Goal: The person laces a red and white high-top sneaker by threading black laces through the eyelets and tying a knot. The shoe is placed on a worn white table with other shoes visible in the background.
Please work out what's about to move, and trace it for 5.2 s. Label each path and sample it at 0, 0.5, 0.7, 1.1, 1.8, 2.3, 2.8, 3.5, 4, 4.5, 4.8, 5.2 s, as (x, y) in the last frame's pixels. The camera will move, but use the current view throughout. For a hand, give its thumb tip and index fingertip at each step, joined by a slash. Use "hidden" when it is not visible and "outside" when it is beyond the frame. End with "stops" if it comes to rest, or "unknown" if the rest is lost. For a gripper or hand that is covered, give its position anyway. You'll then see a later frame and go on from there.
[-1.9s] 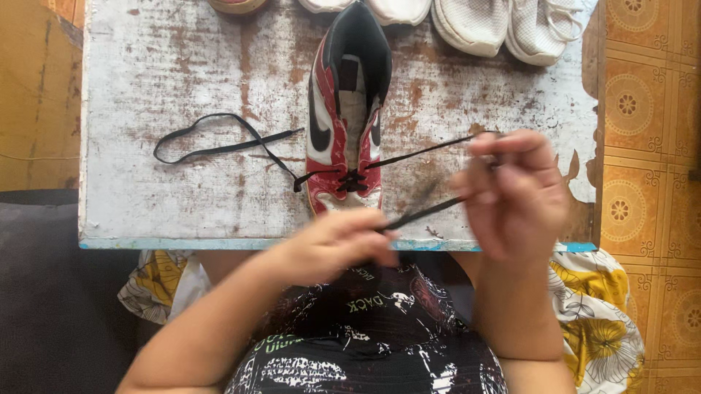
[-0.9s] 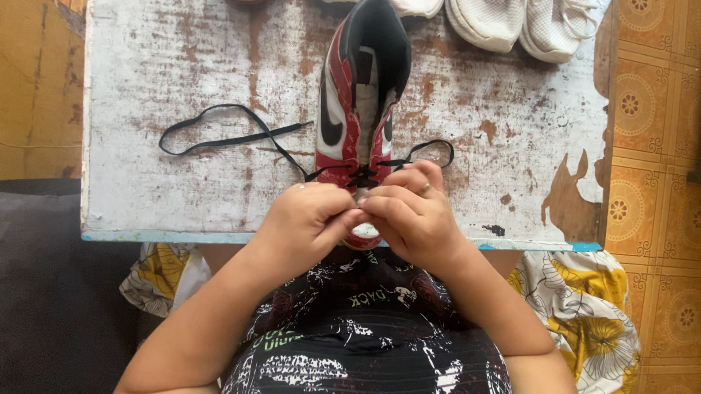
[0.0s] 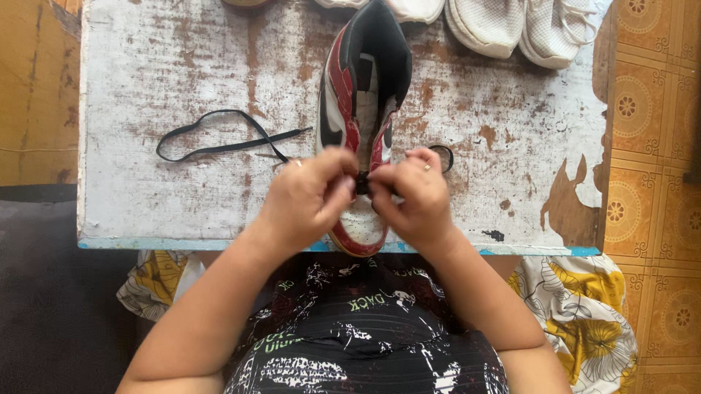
red and white high-top sneaker: (360, 129) (361, 131) (360, 131) (358, 131) (354, 124) (354, 127) (361, 128) (361, 123) (357, 127) (371, 115) (386, 120) (388, 114)
black shoelace: (361, 181) (359, 183) (355, 183) (354, 182) (354, 176) (357, 177) (364, 178) (362, 173) (362, 169) (369, 160) (384, 161) (387, 150)
left hand: (350, 176)/(355, 167) (335, 153)/(353, 139) (337, 149)/(348, 141) (338, 157)/(337, 134) (82, 97)/(63, 95) (324, 169)/(311, 146) (238, 105)/(235, 122) (335, 146)/(333, 151) (328, 173)/(312, 157) (351, 180)/(338, 166) (363, 165)/(357, 162) (233, 125)/(257, 132)
right hand: (373, 183)/(375, 180) (374, 165)/(372, 160) (364, 168)/(363, 155) (360, 159)/(358, 154) (371, 204)/(403, 151) (369, 204)/(391, 151) (372, 201)/(391, 147) (363, 191)/(379, 140) (361, 189)/(377, 140) (377, 176)/(374, 142) (392, 177)/(389, 145) (392, 170)/(391, 139)

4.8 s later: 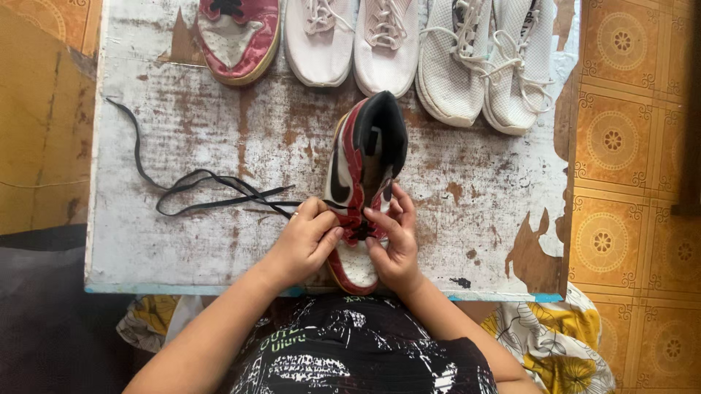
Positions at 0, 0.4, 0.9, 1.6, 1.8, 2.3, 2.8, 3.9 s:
left hand: (341, 232)/(337, 228) (222, 210)/(244, 210) unknown
right hand: (370, 240)/(365, 214) (370, 233)/(367, 208) (369, 231)/(378, 203) (369, 243)/(378, 241) (367, 239)/(373, 238) (375, 216)/(371, 207) (386, 195)/(378, 191) (379, 207)/(389, 198)

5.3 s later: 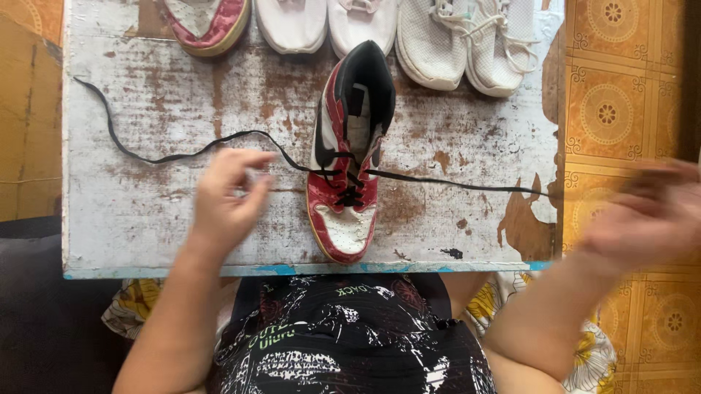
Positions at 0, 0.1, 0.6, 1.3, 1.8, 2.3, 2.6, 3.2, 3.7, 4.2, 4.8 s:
left hand: (269, 174)/(272, 157) (294, 178)/(296, 158) (297, 178)/(298, 158) (330, 175)/(323, 164) (325, 159)/(327, 167) (320, 154)/(323, 163) (319, 170)/(307, 161) (353, 248)/(361, 257) (192, 214)/(205, 210) (336, 236)/(335, 228) (350, 208)/(347, 203)
right hand: (629, 178)/(639, 169) (516, 179)/(521, 168) (443, 156)/(442, 161) (371, 178)/(381, 172) (381, 172)/(387, 179) (389, 166)/(391, 171) (431, 174)/(428, 171) (456, 192)/(457, 167) (470, 168)/(468, 156) (376, 231)/(379, 225) (361, 199)/(363, 196)

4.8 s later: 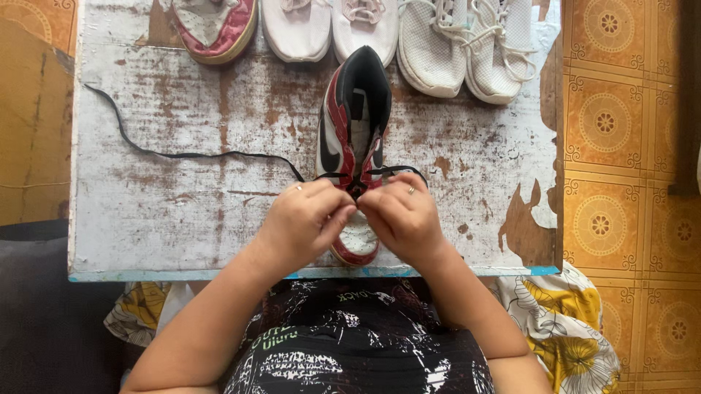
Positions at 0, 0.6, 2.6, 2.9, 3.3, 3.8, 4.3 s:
left hand: (350, 209)/(347, 204) (336, 164)/(347, 153) (15, 152)/(8, 148) unknown
right hand: (361, 201)/(363, 198) (362, 176)/(362, 170) (387, 165)/(364, 148) (385, 164)/(365, 148) (366, 173)/(360, 155) (357, 168)/(352, 156) (349, 166)/(348, 154)

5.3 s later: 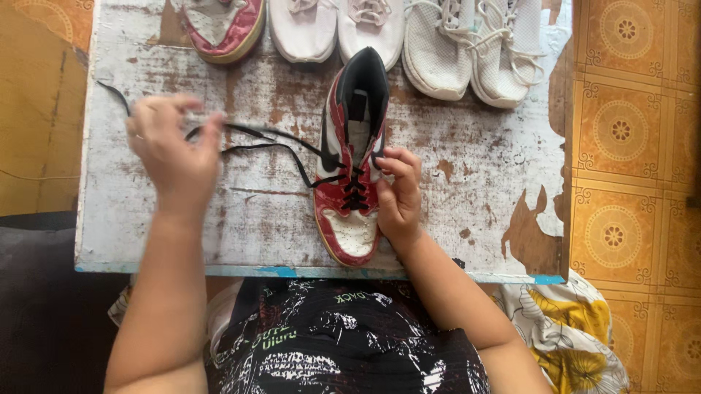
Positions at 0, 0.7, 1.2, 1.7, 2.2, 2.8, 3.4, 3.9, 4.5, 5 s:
left hand: (233, 117)/(220, 121) (329, 160)/(330, 172) (132, 140)/(142, 150) (12, 144)/(19, 133) (332, 161)/(330, 148) (334, 208)/(337, 176) (339, 180)/(350, 164) (346, 167)/(353, 155) (355, 159)/(356, 157) (307, 169)/(307, 144)
right hand: (383, 180)/(380, 161) (381, 187)/(372, 164) (382, 185)/(376, 162) (382, 185)/(379, 165) (351, 205)/(363, 189) (354, 188)/(355, 187) (369, 156)/(361, 149) (375, 154)/(373, 156) (373, 162)/(379, 154) (485, 174)/(487, 174)

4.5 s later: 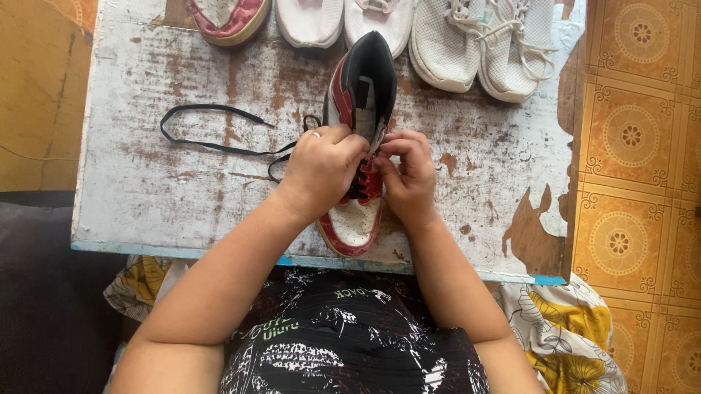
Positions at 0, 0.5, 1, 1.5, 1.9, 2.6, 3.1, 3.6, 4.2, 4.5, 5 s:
left hand: (360, 153)/(361, 151) (310, 160)/(311, 134) (270, 164)/(270, 148) (336, 167)/(331, 146) (337, 160)/(332, 145) (323, 139)/(323, 158) (321, 147)/(316, 166) (385, 249)/(396, 235) (283, 197)/(284, 210) (350, 213)/(342, 212) (340, 207)/(333, 204)
right hand: (378, 157)/(384, 149) (491, 175)/(493, 175) (624, 196)/(625, 182) (377, 161)/(380, 154) (382, 157)/(384, 159) (385, 153)/(387, 161) (392, 165)/(393, 168) (427, 203)/(417, 176) (430, 178)/(431, 163) (371, 209)/(373, 207) (374, 204)/(376, 200)

